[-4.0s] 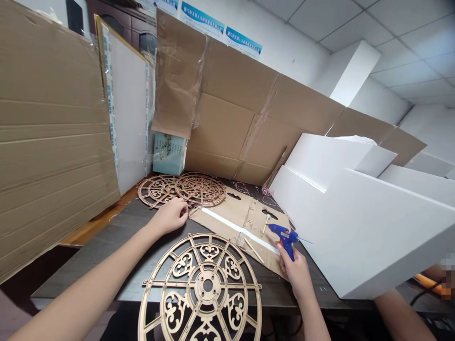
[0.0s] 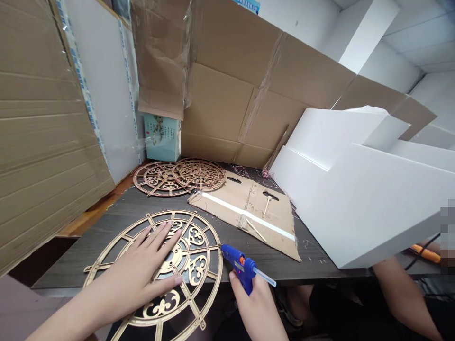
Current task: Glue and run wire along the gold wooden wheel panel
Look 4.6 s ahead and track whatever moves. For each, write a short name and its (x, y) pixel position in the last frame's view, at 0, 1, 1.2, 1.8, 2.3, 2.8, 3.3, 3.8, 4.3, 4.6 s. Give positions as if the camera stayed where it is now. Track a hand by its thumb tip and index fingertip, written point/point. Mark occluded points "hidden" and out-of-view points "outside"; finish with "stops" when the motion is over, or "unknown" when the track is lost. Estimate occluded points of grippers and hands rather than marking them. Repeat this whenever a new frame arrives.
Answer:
blue hot glue gun: (240, 264) (242, 276) (243, 277) (240, 270) (234, 261) (240, 268) (240, 267) (238, 261) (238, 265) (238, 267)
left hand: (181, 276)/(182, 231) (196, 274)/(198, 235) (196, 272)/(197, 235) (195, 274)/(199, 235) (198, 270)/(197, 234) (198, 270)/(198, 235) unknown
right hand: (233, 269)/(233, 259) (235, 286)/(235, 279) (234, 285)/(234, 281) (232, 276)/(231, 262) (229, 266)/(226, 254) (231, 271)/(226, 263) (231, 272)/(232, 261) (234, 265)/(231, 256) (231, 268)/(230, 257) (233, 271)/(233, 261)

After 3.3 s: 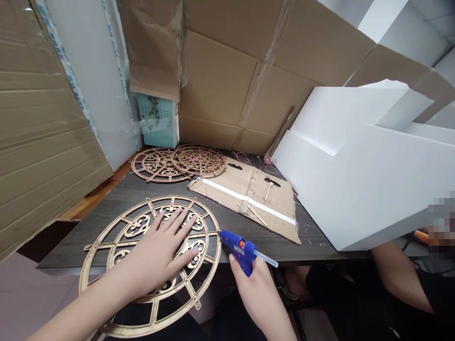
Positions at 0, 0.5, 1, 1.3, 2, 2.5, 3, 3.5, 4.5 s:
right hand: (230, 253)/(231, 243) (233, 247)/(231, 238) (230, 249)/(230, 240) (232, 252)/(232, 243) (230, 258)/(224, 265) (229, 251)/(223, 259) (220, 242)/(226, 236) (226, 245)/(221, 242) (231, 248)/(229, 240)

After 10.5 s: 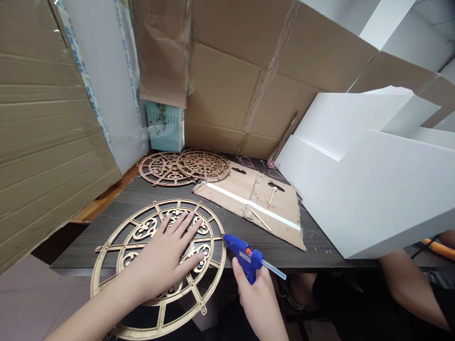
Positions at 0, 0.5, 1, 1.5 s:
blue hot glue gun: (245, 255) (241, 252) (240, 246) (239, 240)
right hand: (238, 254)/(238, 253) (232, 254)/(231, 247) (234, 248)/(229, 241) (234, 244)/(230, 235)

